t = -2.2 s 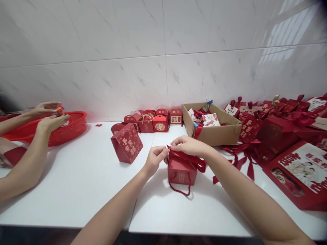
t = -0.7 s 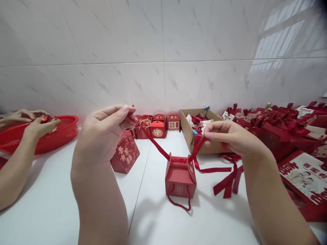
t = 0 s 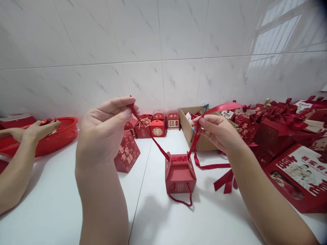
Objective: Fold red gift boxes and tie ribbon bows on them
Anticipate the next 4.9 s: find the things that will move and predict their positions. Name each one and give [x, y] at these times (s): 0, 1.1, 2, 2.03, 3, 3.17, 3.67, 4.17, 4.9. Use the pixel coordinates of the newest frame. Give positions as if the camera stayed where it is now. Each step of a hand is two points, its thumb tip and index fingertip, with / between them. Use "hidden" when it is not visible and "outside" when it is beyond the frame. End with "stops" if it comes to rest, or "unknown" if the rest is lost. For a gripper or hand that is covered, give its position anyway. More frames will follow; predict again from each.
red gift box with cord handle: [180, 176] [180, 188] [184, 190] [184, 190] [184, 190] [184, 190] [184, 190] [184, 190] [183, 196]
red satin ribbon: [178, 158] [179, 165] [194, 133] [194, 132] [182, 143] [186, 140] [184, 134] [183, 142] [182, 172]
left hand: [135, 112]/[134, 101] [163, 110]/[155, 110] [194, 126]/[175, 113] [195, 127]/[176, 113] unknown
right hand: [200, 120]/[197, 125] [206, 112]/[203, 116] [195, 128]/[188, 123] [195, 129]/[187, 124] [194, 144]/[191, 151] [193, 139]/[189, 146] [205, 128]/[194, 127] [197, 121]/[196, 130] [239, 160]/[246, 172]

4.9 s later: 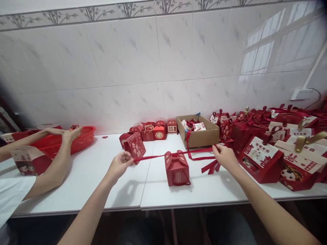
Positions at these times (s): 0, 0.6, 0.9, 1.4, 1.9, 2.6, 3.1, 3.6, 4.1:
red gift box with cord handle: [177, 170] [177, 170] [177, 170] [179, 176] [180, 177] [180, 176] [179, 177] [179, 176] [182, 180]
red satin ribbon: [176, 155] [176, 159] [176, 160] [182, 163] [183, 156] [182, 157] [184, 161] [180, 159] [178, 162]
left hand: [137, 159]/[131, 158] [139, 169]/[138, 163] [167, 158]/[164, 153] [179, 171]/[178, 163] [180, 161]/[179, 155] [175, 157]/[177, 157] [176, 156]/[179, 156] [171, 158]/[175, 150] [166, 161]/[163, 164]
right hand: [213, 147]/[218, 154] [218, 153]/[220, 147] [187, 154]/[188, 162] [188, 159]/[192, 164] [186, 153]/[184, 149] [189, 161]/[193, 161] [183, 160]/[185, 166] [177, 159]/[177, 160] [178, 160]/[175, 162]

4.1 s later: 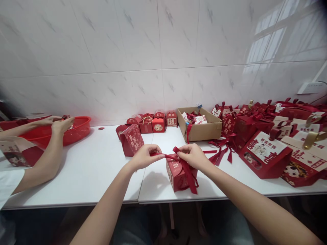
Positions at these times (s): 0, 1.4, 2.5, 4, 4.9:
left hand: [165, 156]/[161, 158] [176, 156]/[175, 153] [174, 151]/[172, 147] [176, 156]/[178, 159] [174, 153]/[177, 157]
right hand: [177, 154]/[174, 156] [178, 159]/[176, 157] [179, 152]/[178, 156] stops

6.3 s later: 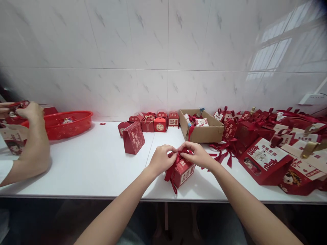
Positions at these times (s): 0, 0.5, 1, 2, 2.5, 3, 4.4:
left hand: [174, 154]/[178, 154] [176, 151]/[174, 154] [175, 150]/[175, 154] [174, 151]/[177, 154] [174, 152]/[178, 155] [175, 152]/[177, 153] [182, 150]/[175, 154]
right hand: [183, 154]/[179, 153] [184, 153]/[179, 153] [186, 151]/[180, 151] [189, 154]/[182, 153] [186, 155]/[181, 154] [186, 154]/[186, 155] [187, 149]/[181, 144]

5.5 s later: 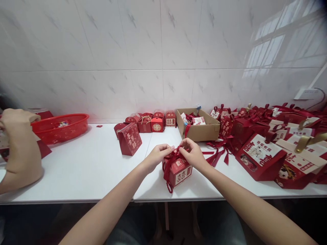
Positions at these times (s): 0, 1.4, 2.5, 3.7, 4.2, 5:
red satin ribbon: [175, 153] [181, 155] [183, 153] [182, 155] stops
left hand: [176, 147]/[170, 155] [180, 152]/[173, 159] [185, 151]/[179, 154] [180, 144]/[177, 155] [159, 142]/[158, 148] [163, 155]/[162, 154]
right hand: [180, 148]/[181, 148] [190, 154]/[189, 151] [188, 149]/[189, 150] [191, 152]/[193, 152] [205, 152]/[203, 152] [195, 175]/[199, 179]

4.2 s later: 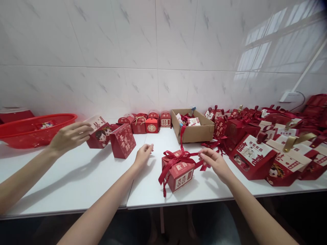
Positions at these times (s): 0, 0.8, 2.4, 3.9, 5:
red gift box with cord handle: [178, 173] [178, 173] hidden [247, 115] [247, 115]
red satin ribbon: [178, 159] [178, 160] hidden [247, 102] [247, 102]
tapered red box with gold lettering: [123, 141] [123, 141] [123, 141] [177, 146] [178, 144]
left hand: [154, 144]/[154, 150] [158, 157]/[158, 157] [158, 156]/[157, 155] [175, 159]/[181, 145] [167, 154]/[166, 150]
right hand: [201, 154]/[200, 154] [192, 178]/[196, 182] unknown

